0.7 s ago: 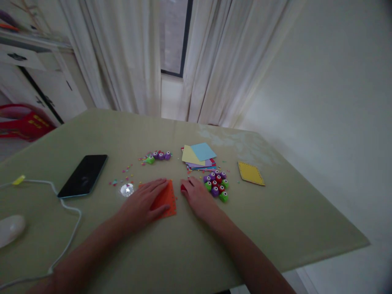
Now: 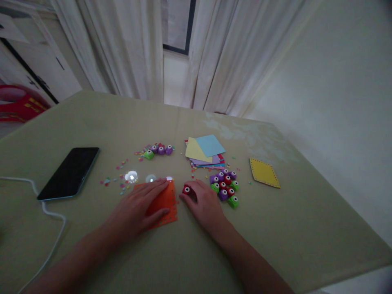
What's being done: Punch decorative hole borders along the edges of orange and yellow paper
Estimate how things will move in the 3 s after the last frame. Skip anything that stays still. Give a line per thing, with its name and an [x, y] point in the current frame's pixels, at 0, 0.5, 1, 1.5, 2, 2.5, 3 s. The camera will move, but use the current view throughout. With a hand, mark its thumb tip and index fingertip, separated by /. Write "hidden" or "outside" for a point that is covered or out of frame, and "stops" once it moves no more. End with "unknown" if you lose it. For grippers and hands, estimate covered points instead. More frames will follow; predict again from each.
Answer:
red craft punch: [187, 190] [186, 195] [182, 190] [180, 193] [179, 194] [179, 193] [176, 194]
left hand: [166, 208]/[168, 182] [164, 207]/[169, 184] [165, 208]/[171, 190] [166, 209]/[171, 186] [166, 213]/[174, 189] stops

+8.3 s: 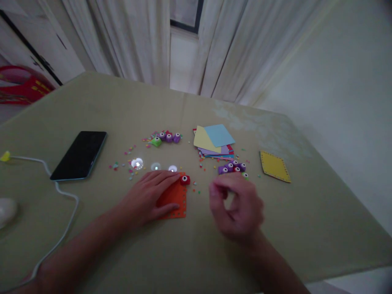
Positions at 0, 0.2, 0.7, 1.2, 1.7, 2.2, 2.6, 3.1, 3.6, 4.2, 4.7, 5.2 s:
red craft punch: [185, 180] [186, 180] [185, 180] [185, 180] [186, 180] [185, 181] [184, 181] [183, 181] [199, 175] [216, 169] stops
purple craft punch: [177, 138] [177, 138] [177, 138] [177, 138] [177, 138] [177, 138] [177, 138] [177, 138] [177, 138] [187, 161] [196, 183] [190, 179]
left hand: [177, 203]/[182, 176] [177, 202]/[182, 177] [177, 202]/[182, 177] [178, 202]/[184, 177] [179, 198]/[188, 177] [176, 193]/[186, 185] [172, 188]/[183, 183] [173, 190]/[181, 177] [175, 191]/[179, 175] [179, 202]/[179, 179] [175, 199]/[178, 178] [176, 197]/[179, 179]
right hand: [209, 188]/[207, 183] [191, 186]/[187, 178] [190, 186]/[185, 181] [190, 185]/[185, 181] [191, 184]/[188, 173] [191, 186]/[181, 177] [191, 182]/[181, 180] [183, 188]/[177, 175] [207, 172]/[204, 168] [176, 141]/[173, 134] [192, 184]/[192, 171] [190, 186]/[188, 175]

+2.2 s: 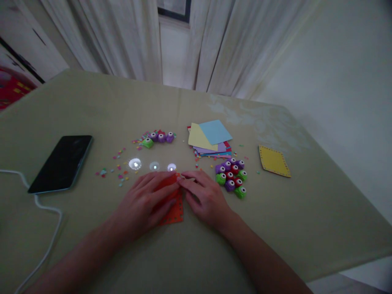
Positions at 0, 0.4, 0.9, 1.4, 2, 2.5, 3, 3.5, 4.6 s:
orange paper square: [170, 201] [170, 203] [167, 207] [168, 196] [164, 204] [162, 203] [164, 204] stops
red craft punch: [179, 183] [178, 184] [177, 184] [194, 177] [212, 168] stops
purple craft punch: [170, 138] [170, 138] [170, 138] [170, 138] [181, 162] [192, 184] [184, 182] stops
left hand: [170, 198]/[180, 188] [166, 192]/[178, 185] [167, 194]/[175, 180] [169, 195]/[173, 178] [174, 207]/[174, 182] [170, 203]/[172, 180] [171, 201]/[174, 181] stops
right hand: [186, 189]/[174, 181] [186, 185]/[175, 183] [177, 192]/[170, 178] [203, 173]/[199, 168] [168, 141]/[166, 133] [187, 186]/[187, 172] [185, 188]/[182, 177] stops

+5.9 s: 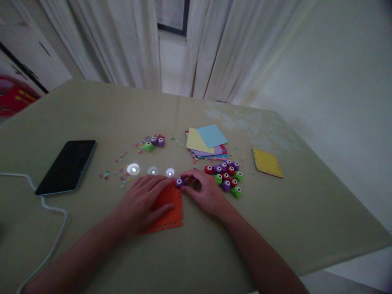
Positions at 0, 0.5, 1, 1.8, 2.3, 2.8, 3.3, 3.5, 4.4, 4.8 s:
orange paper square: [166, 203] [168, 204] [167, 208] [165, 212] [163, 206] [162, 205] [172, 202] [180, 182] [266, 161] [254, 163]
purple craft punch: [179, 184] [180, 184] [179, 183] [178, 183] [192, 177] [204, 171] stops
stack of punched paper squares with yellow sheet: [267, 163] [267, 163] [267, 163] [267, 163] [267, 163] [267, 163] [267, 163] [267, 163] [267, 163] [254, 164]
left hand: [172, 203]/[174, 181] [171, 200]/[177, 181] [162, 191]/[178, 183] [164, 193]/[175, 178] [168, 195]/[164, 173] [158, 183]/[156, 179] [161, 186]/[155, 189] [157, 184]/[153, 186] [162, 189]/[149, 196] [161, 187]/[148, 195]
right hand: [181, 187]/[180, 178] [183, 185]/[180, 174] [183, 187]/[176, 186] [177, 187]/[175, 175] [199, 173]/[193, 169] [167, 195]/[174, 176] [177, 193]/[182, 189] [185, 182]/[192, 181] [268, 157]/[275, 158] unknown

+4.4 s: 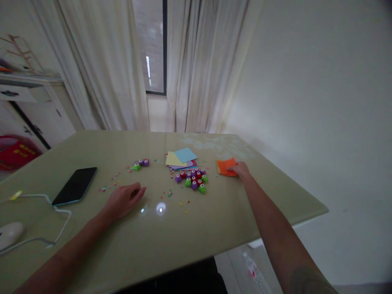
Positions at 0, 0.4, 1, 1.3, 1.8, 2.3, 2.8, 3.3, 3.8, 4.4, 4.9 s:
orange paper square: [227, 167] [213, 167] [180, 167] [178, 175] [178, 178] [180, 175] [180, 176] [181, 176] [181, 176] [178, 177] [177, 178]
stack of punched paper squares with yellow sheet: [225, 168] [211, 167] [174, 165] [171, 176] [169, 178] [170, 176] [170, 177] [171, 177] [171, 177] [170, 179] [170, 181]
left hand: [146, 189]/[136, 198] [145, 188]/[136, 197] [157, 168]/[167, 171] [160, 174]/[162, 180] [158, 173]/[160, 178] [154, 170]/[154, 171] [160, 175]/[157, 183] [159, 174]/[161, 180] [160, 175]/[157, 179] [165, 177]/[167, 182] [166, 179]/[166, 182]

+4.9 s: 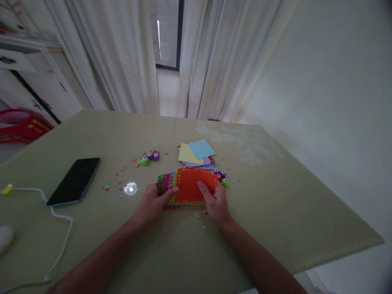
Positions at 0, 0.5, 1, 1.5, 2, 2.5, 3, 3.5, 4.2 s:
orange paper square: [195, 185] [187, 192] [186, 196] [181, 192] [181, 191] [179, 191] [177, 193] [258, 150] [245, 161]
stack of punched paper squares with yellow sheet: [186, 189] [183, 193] [185, 196] [181, 193] [181, 192] [179, 191] [177, 193] [258, 151] [245, 162]
left hand: [181, 187]/[180, 187] [182, 192]/[182, 189] [184, 198]/[181, 190] [184, 192]/[184, 187] [183, 194]/[181, 187] [180, 193]/[181, 188] [180, 193]/[183, 192] [183, 197]/[184, 197] [184, 199]/[186, 200]
right hand: [199, 180]/[197, 175] [188, 193]/[197, 173] [183, 200]/[194, 173] [185, 192]/[185, 181] [186, 193]/[188, 187] [187, 192]/[187, 187] [192, 190]/[189, 190] [259, 153]/[259, 154] [246, 159]/[246, 152]

